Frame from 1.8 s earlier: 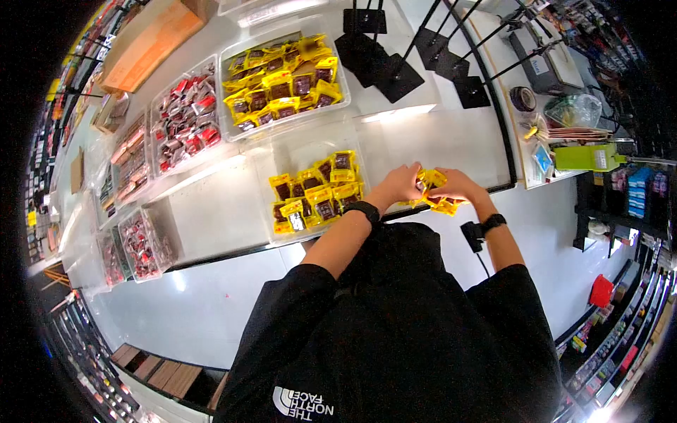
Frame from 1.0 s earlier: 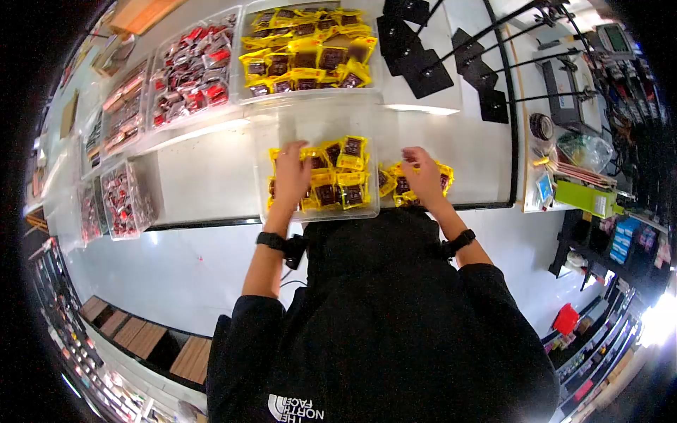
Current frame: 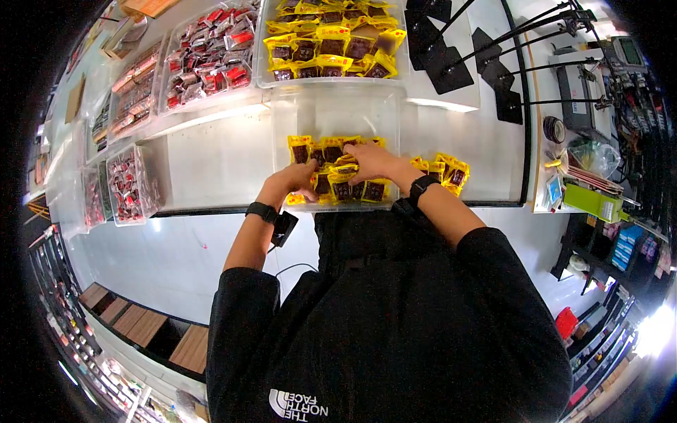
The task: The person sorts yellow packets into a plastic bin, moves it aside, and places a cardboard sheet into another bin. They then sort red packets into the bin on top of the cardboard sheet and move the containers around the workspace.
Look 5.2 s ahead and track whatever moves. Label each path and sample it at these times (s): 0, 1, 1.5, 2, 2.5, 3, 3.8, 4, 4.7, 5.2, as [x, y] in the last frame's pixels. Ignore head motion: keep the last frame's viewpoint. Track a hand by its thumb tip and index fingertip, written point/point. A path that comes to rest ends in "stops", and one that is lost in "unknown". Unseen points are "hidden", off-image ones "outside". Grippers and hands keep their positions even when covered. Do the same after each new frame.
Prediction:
bunch of yellow packets: [334, 171] [338, 155] [463, 164] [446, 160] [449, 144] [449, 144] [449, 144] hidden hidden hidden
bunch of yellow packets: hidden hidden hidden [354, 129] [354, 129] [344, 123] [394, 121] [446, 147] hidden hidden
left hand: [315, 199]/[312, 166] [320, 165]/[313, 142] [453, 165]/[443, 148] [437, 145]/[426, 133] [333, 118]/[320, 111] [337, 123]/[324, 123] [401, 130]/[399, 124] [445, 159]/[446, 141] [360, 158]/[345, 145] [360, 176]/[344, 169]
right hand: [354, 184]/[345, 154] [367, 162]/[357, 127] [480, 171]/[487, 154] [467, 156]/[471, 154] [391, 126]/[392, 111] [352, 113]/[363, 107] [404, 134]/[404, 124] [450, 151]/[449, 141] [364, 141]/[364, 122] [367, 162]/[368, 154]

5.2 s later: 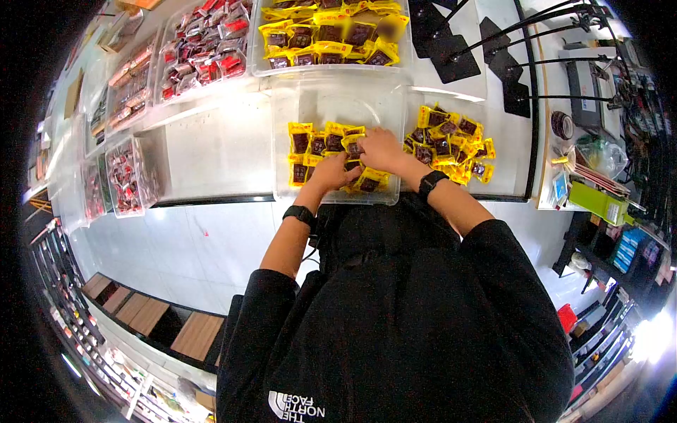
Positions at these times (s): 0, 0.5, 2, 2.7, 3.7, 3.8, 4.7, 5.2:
bunch of yellow packets: [355, 157] [358, 162] [458, 142] hidden hidden hidden hidden hidden
bunch of yellow packets: hidden hidden hidden [352, 168] [350, 173] [349, 175] [470, 158] hidden
left hand: [360, 168]/[343, 160] [369, 179]/[352, 159] [382, 118]/[385, 112] [346, 168]/[335, 149] [343, 182]/[340, 163] [341, 186]/[337, 166] [446, 164]/[449, 146] [361, 166]/[332, 146]
right hand: [367, 154]/[368, 145] [373, 179]/[365, 160] [456, 142]/[473, 129] [366, 184]/[365, 154] [356, 184]/[357, 173] [354, 187]/[354, 177] [480, 157]/[493, 143] [403, 166]/[402, 151]

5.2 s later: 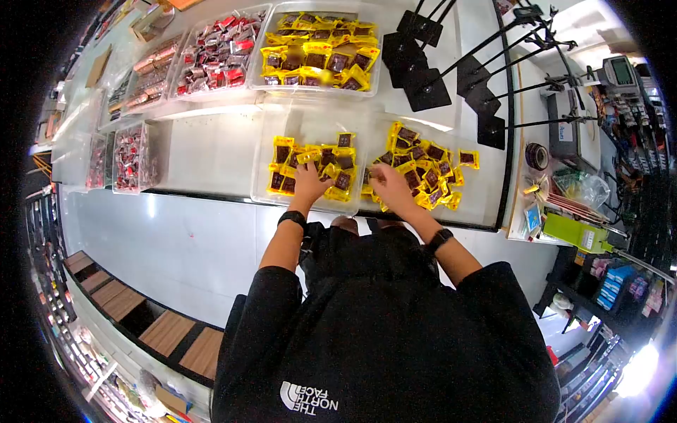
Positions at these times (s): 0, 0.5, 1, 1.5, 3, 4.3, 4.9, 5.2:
bunch of yellow packets: [333, 182] [326, 176] [321, 173] [331, 174] hidden hidden hidden hidden
left hand: [332, 177]/[309, 157] [325, 171]/[307, 163] [312, 158]/[302, 145] [340, 173]/[335, 160] [328, 154]/[323, 130] [328, 165]/[329, 145] [327, 172]/[329, 150] [324, 163]/[326, 140]
right hand: [363, 176]/[365, 163] [324, 171]/[350, 161] [334, 175]/[342, 164] [328, 183]/[341, 174] [341, 175]/[338, 157] [343, 164]/[342, 148] [338, 165]/[334, 154] [343, 156]/[340, 143]

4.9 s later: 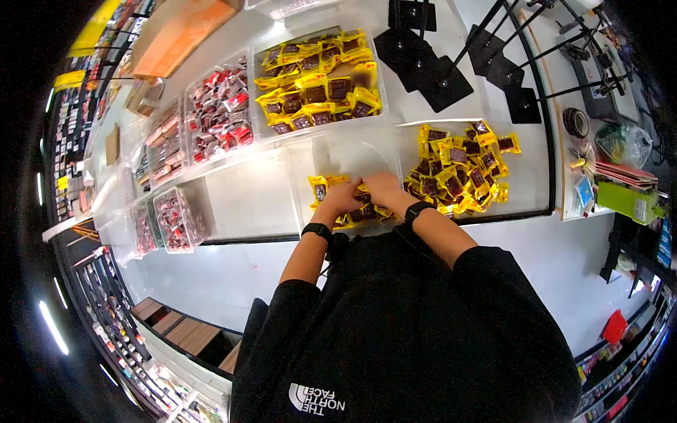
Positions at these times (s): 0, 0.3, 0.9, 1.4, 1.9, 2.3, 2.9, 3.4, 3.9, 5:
bunch of yellow packets: [362, 195] [360, 193] [487, 160] [476, 149] hidden hidden hidden hidden hidden hidden
bunch of yellow packets: hidden hidden [353, 234] [353, 234] [347, 206] [347, 200] [353, 203] [354, 210] [402, 166] [458, 154]
left hand: [365, 202]/[362, 179] [357, 200]/[354, 176] [473, 176]/[472, 150] [354, 169]/[349, 157] [340, 197]/[325, 166] [345, 200]/[337, 174] [346, 211]/[347, 188] [341, 210]/[340, 192] [403, 158]/[399, 138] [337, 210]/[332, 196]
right hand: [375, 193]/[368, 182] [374, 189]/[368, 176] [485, 176]/[498, 156] [465, 176]/[478, 161] [371, 202]/[366, 177] [369, 213]/[366, 184] [370, 220]/[362, 189] [367, 212]/[359, 198] [437, 161]/[442, 143] [357, 172]/[356, 156]

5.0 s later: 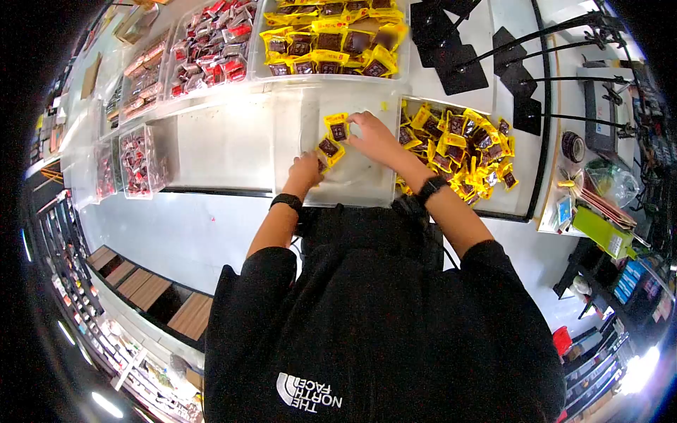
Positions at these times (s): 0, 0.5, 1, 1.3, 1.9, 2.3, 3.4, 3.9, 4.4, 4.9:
clear plastic bin: [336, 150] [336, 150] [336, 150] [336, 150] [336, 150] [336, 150] [257, 351] [243, 374] [224, 334] [230, 227]
small bunch of yellow packets: [331, 145] [327, 144] [323, 157] [331, 142] [485, 141] hidden hidden hidden hidden hidden
left hand: [318, 169]/[314, 153] [314, 169]/[307, 169] [318, 153]/[319, 151] [325, 131]/[329, 126] [478, 148]/[473, 134] [283, 166]/[265, 155] [270, 397]/[267, 382] [285, 410]/[268, 399] [239, 390]/[237, 372] [294, 257]/[283, 264]
right hand: [353, 132]/[354, 115] [336, 138]/[342, 112] [324, 155]/[334, 138] [336, 138]/[348, 125] [483, 147]/[481, 143] [415, 157]/[422, 150] [314, 356]/[303, 356] [233, 396]/[201, 379] [237, 365]/[209, 346] [315, 230]/[316, 219]

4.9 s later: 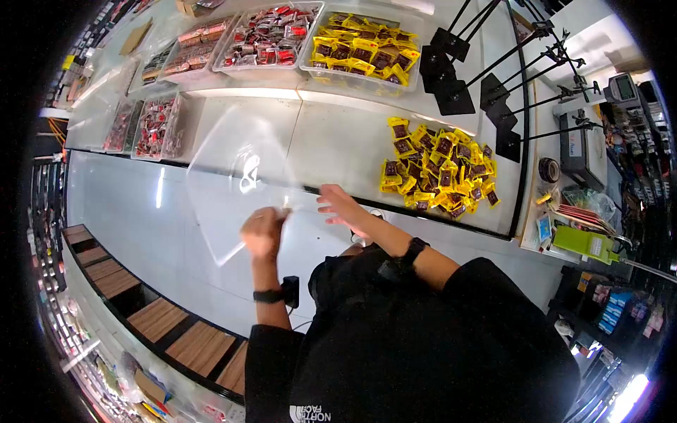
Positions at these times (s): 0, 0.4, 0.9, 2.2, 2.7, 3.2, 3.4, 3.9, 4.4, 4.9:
clear plastic bin: [241, 182] [327, 143] [341, 147] stops
bunch of yellow packets: hidden hidden [359, 47] [357, 65] [332, 42] [336, 158] [331, 143] [327, 137] stops
left hand: [301, 209]/[289, 212] [357, 204]/[356, 198] [292, 85]/[292, 77] [341, 63]/[357, 50] [311, 45]/[314, 25] [325, 153]/[330, 133] [324, 112]/[329, 96] [333, 58]/[334, 49] [336, 75]/[341, 56] [346, 80]/[347, 66]
right hand: [328, 183]/[325, 189] [360, 185]/[355, 189] [375, 180]/[378, 176] [358, 72]/[364, 56] [337, 49]/[350, 36] [335, 161]/[340, 145] [343, 123]/[349, 106] [382, 77]/[396, 56] [372, 76]/[404, 64] [362, 80]/[380, 62]

